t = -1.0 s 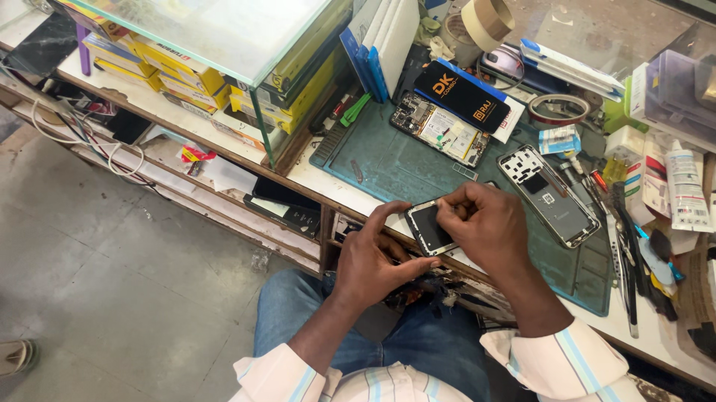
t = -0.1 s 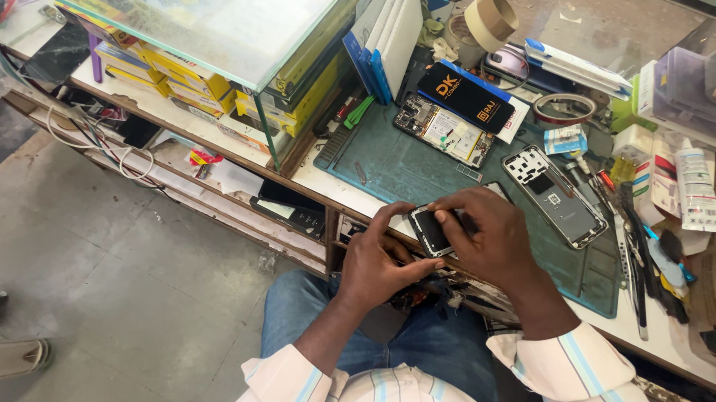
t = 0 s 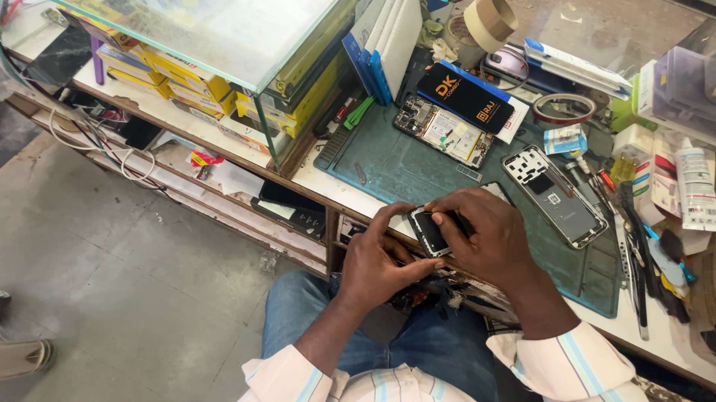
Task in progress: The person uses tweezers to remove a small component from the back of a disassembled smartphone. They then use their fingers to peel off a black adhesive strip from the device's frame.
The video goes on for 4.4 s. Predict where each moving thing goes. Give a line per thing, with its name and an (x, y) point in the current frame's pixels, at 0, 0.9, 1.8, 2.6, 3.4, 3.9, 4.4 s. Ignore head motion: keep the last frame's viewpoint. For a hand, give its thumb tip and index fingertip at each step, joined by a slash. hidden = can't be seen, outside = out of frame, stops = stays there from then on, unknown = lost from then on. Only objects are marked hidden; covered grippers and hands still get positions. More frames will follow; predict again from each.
right hand: (436, 214)/(437, 207) (447, 202)/(452, 197) (450, 201)/(456, 197) (466, 198)/(471, 196) (429, 213)/(438, 210) (431, 211)/(441, 209) (444, 207)/(455, 205)

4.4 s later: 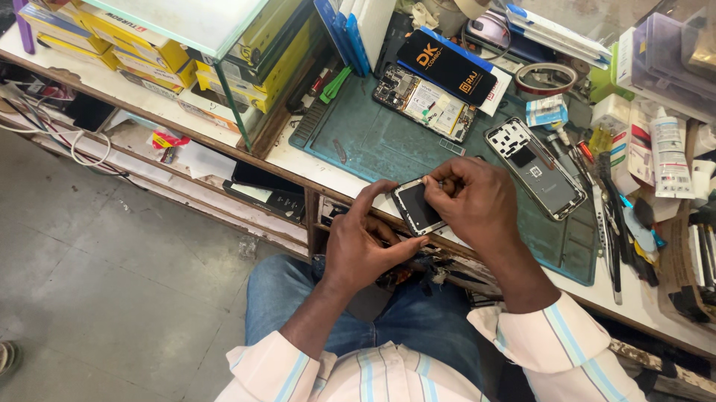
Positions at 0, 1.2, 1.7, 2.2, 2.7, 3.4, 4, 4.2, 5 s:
right hand: (428, 181)/(439, 179) (423, 186)/(433, 187) (433, 183)/(442, 178) (429, 186)/(439, 181) (432, 185)/(442, 180) (439, 181)/(448, 179) (453, 176)/(462, 175) (459, 174)/(467, 172) (475, 161)/(473, 152)

